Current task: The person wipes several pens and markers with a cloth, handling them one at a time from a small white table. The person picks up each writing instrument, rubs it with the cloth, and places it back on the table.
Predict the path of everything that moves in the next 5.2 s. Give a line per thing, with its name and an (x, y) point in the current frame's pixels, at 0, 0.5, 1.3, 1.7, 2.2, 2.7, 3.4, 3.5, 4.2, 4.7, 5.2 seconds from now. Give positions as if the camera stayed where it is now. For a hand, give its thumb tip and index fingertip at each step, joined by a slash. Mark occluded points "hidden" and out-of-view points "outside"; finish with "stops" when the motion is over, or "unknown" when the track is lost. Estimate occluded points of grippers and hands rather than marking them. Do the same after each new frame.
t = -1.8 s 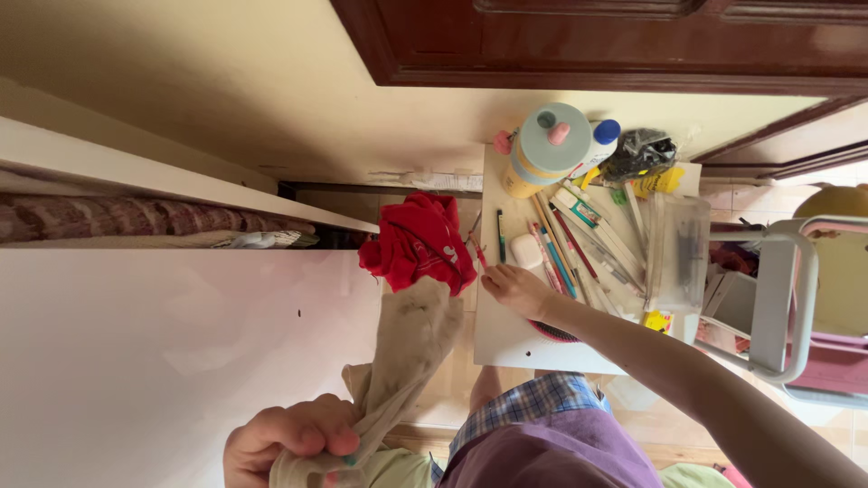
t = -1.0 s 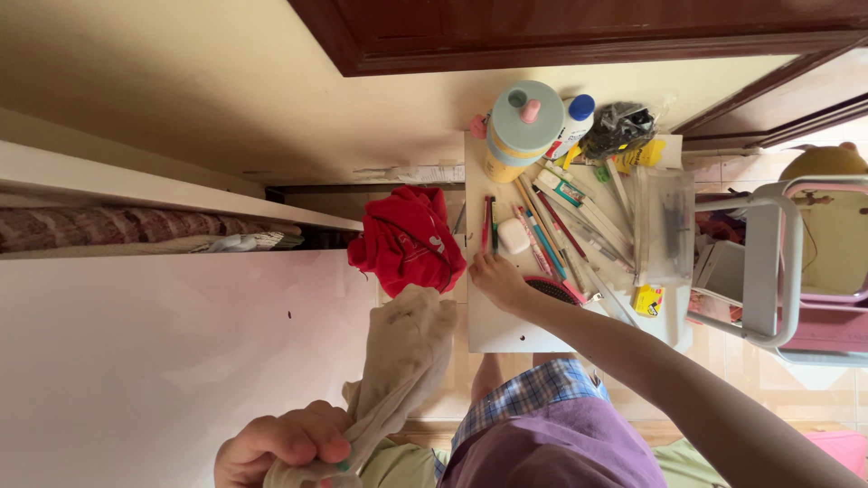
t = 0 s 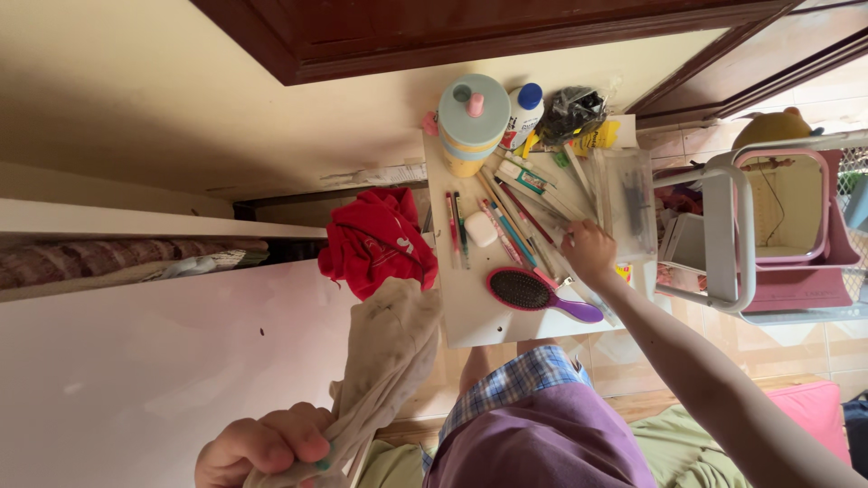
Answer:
beige cloth: (384, 363) (389, 359) (392, 359) (388, 361) (388, 362) (385, 369) (387, 379) (389, 377) (387, 392) (426, 389) (524, 360)
clear pen with red grip: (513, 235) (513, 235) (513, 235) (513, 235) (513, 235) (513, 235) (516, 232) (517, 231) (532, 232) (573, 219) (799, 249)
left hand: (300, 476)/(281, 465) (304, 472)/(286, 459) (313, 467)/(293, 446) (313, 459)/(295, 440) (311, 463)/(291, 451) (308, 467)/(289, 455) (312, 472)/(292, 457) (309, 472)/(292, 457) (299, 467)/(278, 450) (359, 405)/(354, 338) (436, 307)/(445, 262)
right hand: (566, 237)/(568, 231) (563, 226)/(565, 224) (558, 231)/(561, 221) (562, 225)/(564, 218) (522, 263)/(535, 257) (517, 259)/(535, 246) (529, 260)/(536, 243) (534, 256)/(538, 241) (546, 265)/(539, 268) (584, 252)/(566, 252) (725, 237)/(725, 224)

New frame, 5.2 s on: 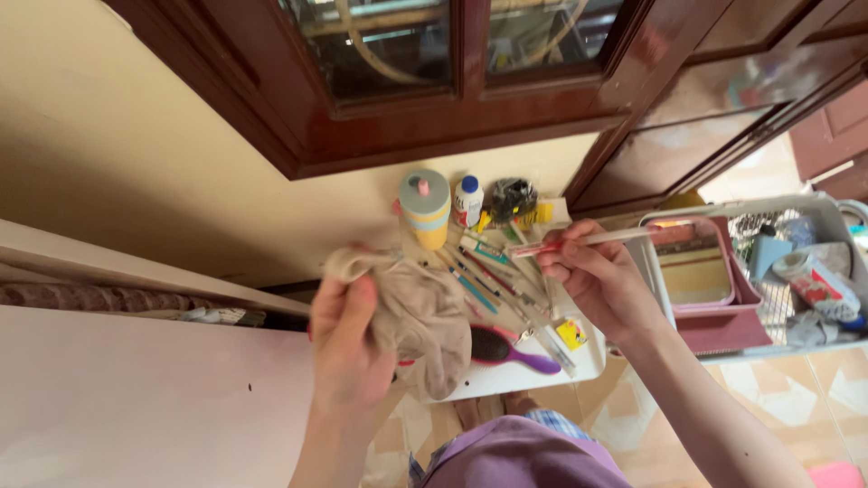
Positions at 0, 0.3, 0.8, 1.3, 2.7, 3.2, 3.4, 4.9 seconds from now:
beige cloth: (420, 314) (490, 275) (576, 268) (587, 267) (548, 281) (509, 259) (527, 270) (514, 274)
clear pen with red grip: (590, 240) (636, 207) (713, 193) (733, 224) (694, 204) (672, 186) (642, 201) (571, 150)
left hand: (362, 279)/(367, 253) (465, 216)/(481, 195) (563, 187)/(570, 149) (575, 196)/(588, 146) (571, 178)/(579, 170) (524, 181)/(532, 169) (538, 188)/(547, 167) (494, 187)/(500, 170)
right hand: (571, 246)/(568, 237) (617, 210)/(599, 197) (635, 188)/(634, 167) (641, 198)/(651, 178) (621, 192)/(611, 180) (625, 178)/(614, 172) (599, 188)/(584, 182) (542, 191)/(536, 177)

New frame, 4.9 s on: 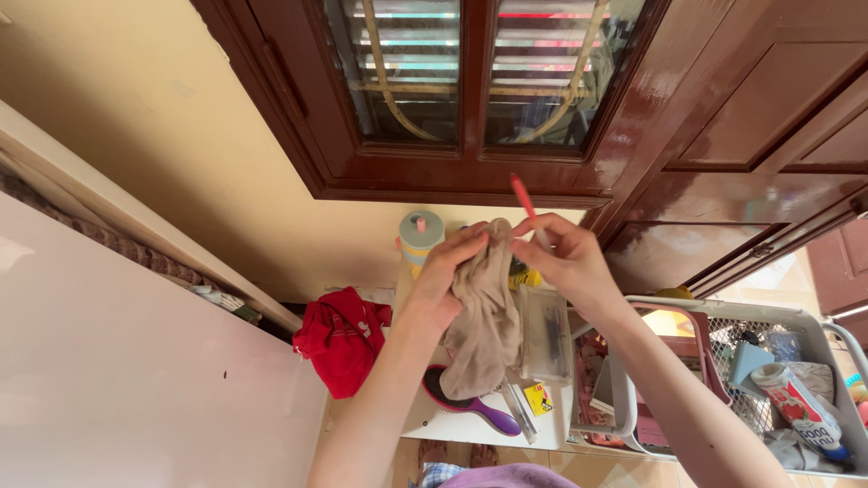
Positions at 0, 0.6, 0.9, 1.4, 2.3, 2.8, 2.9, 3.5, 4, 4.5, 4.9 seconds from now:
beige cloth: (484, 314) (485, 307) (481, 292) (503, 302) (478, 296) (452, 265) (455, 264) (462, 278) (472, 281) (482, 289) (477, 314)
clear pen with red grip: (533, 218) (589, 222) (567, 229) (536, 239) (520, 235) (492, 222) (491, 221) (506, 227) (506, 227) (497, 225) (503, 243)
left hand: (480, 237)/(489, 225) (479, 230)/(500, 225) (465, 221)/(494, 203) (515, 236)/(517, 207) (473, 206)/(481, 191) (440, 194)/(448, 183) (437, 194)/(446, 183) (444, 202)/(455, 193) (455, 203)/(466, 198) (481, 218)/(492, 215) (499, 237)/(509, 236)
right hand: (516, 248)/(514, 236) (556, 229)/(548, 239) (544, 254)/(548, 274) (539, 252)/(547, 258) (537, 279)/(539, 288) (548, 258)/(546, 250) (543, 262)/(546, 250) (557, 243)/(549, 252) (565, 236)/(557, 274) (540, 257)/(535, 292) (548, 223)/(537, 227)

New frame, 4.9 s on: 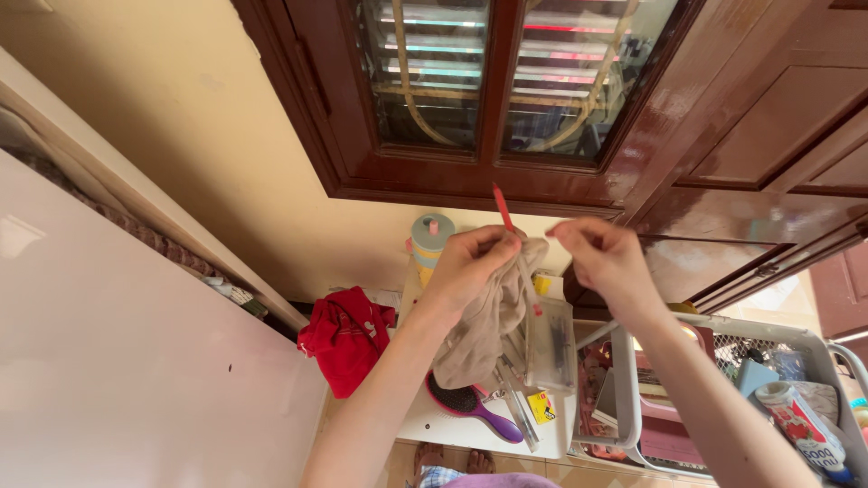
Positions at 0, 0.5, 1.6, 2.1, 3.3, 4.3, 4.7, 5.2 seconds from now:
beige cloth: (488, 319) (484, 331) (469, 338) (463, 339) (460, 338) (445, 332) (439, 322) (458, 347)
clear pen with red grip: (517, 249) (532, 272) (538, 268) (552, 255) (530, 216) (518, 255) (522, 260) (528, 264)
left hand: (513, 243)/(523, 243) (528, 263)/(537, 258) (536, 282)/(538, 288) (520, 288)/(522, 296) (483, 256)/(489, 258) (456, 252)/(462, 246) (468, 259)/(472, 253) (477, 271)/(480, 265)
right hand: (563, 232)/(551, 236) (536, 229)/(528, 228) (574, 234)/(565, 233) (590, 228)/(582, 228) (574, 244)/(570, 202) (590, 267)/(571, 212) (583, 268)/(566, 213) (578, 270)/(562, 218)

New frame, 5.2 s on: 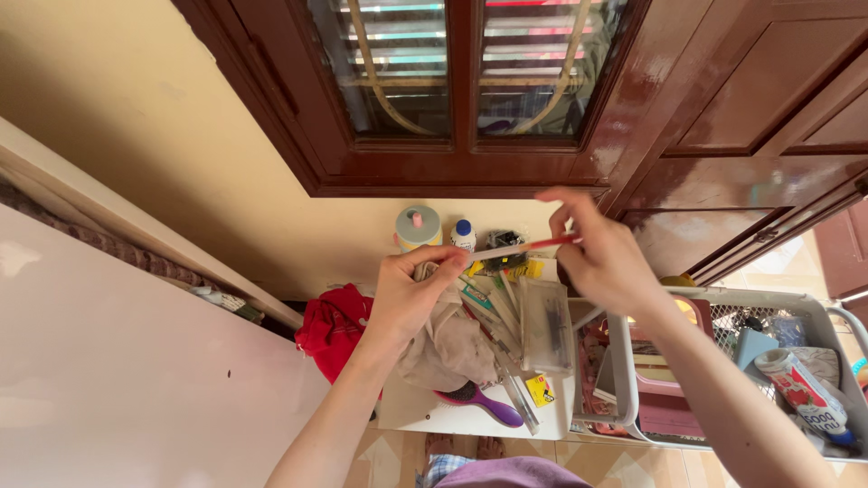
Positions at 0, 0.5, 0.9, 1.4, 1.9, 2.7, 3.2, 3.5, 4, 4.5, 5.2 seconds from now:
beige cloth: (448, 339) (420, 331) (335, 370) (312, 386) (309, 371) (320, 367) (329, 370) (329, 370) (334, 372) (370, 350) (495, 297)
clear pen with red grip: (515, 249) (484, 245) (464, 281) (444, 316) (420, 319) (420, 327) stops
pink patterned pen: hidden (449, 319) (449, 319) (449, 319) (449, 319) (449, 319) (449, 319) (453, 320) (464, 313) (516, 285) (523, 227)
left hand: (462, 260)/(466, 254) (426, 268)/(426, 252) (308, 317)/(314, 304) (279, 373)/(290, 363) (283, 365)/(293, 357) (285, 366)/(296, 360) (287, 368)/(298, 363) (288, 371)/(298, 366) (296, 362)/(310, 362) (323, 330)/(343, 304) (470, 245)/(484, 238)
right hand: (565, 253)/(545, 200) (545, 223)/(533, 211) (505, 255)/(499, 251) (449, 292)/(449, 293) (428, 340)/(424, 333) (431, 351)/(424, 344) (459, 335)/(466, 333) (457, 341)/(468, 342) (476, 329)/(471, 333) (523, 307)/(511, 301) (548, 269)/(532, 253)

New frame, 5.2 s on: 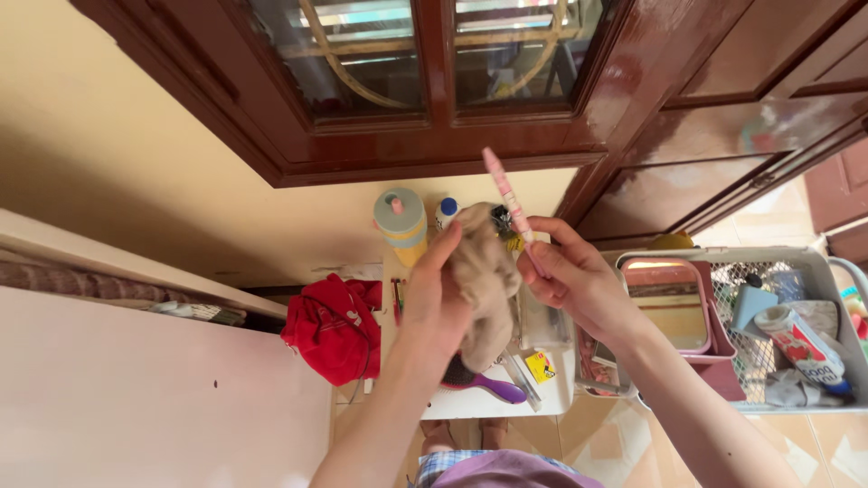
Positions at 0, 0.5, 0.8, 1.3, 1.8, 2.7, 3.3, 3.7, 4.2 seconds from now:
beige cloth: (484, 282) (529, 287) (523, 292) (470, 240) (479, 256) (466, 257) (470, 261) (490, 267) (483, 259)
pink patterned pen: (510, 203) (500, 183) (496, 183) (524, 213) (534, 196) (532, 215) (528, 210) (542, 226) (550, 221)
left hand: (452, 228)/(467, 217) (532, 235)/(533, 200) (524, 217)/(534, 202) (431, 164)/(445, 144) (450, 178)/(472, 151) (444, 162)/(462, 149) (451, 167)/(468, 158) (440, 166)/(457, 151) (457, 175)/(475, 156)
right hand: (540, 247)/(522, 230) (553, 230)/(552, 239) (554, 233)/(555, 242) (589, 242)/(581, 254) (588, 226)/(563, 247) (581, 238)/(574, 257) (585, 239)/(582, 250) (570, 257)/(585, 245) (584, 253)/(605, 246)

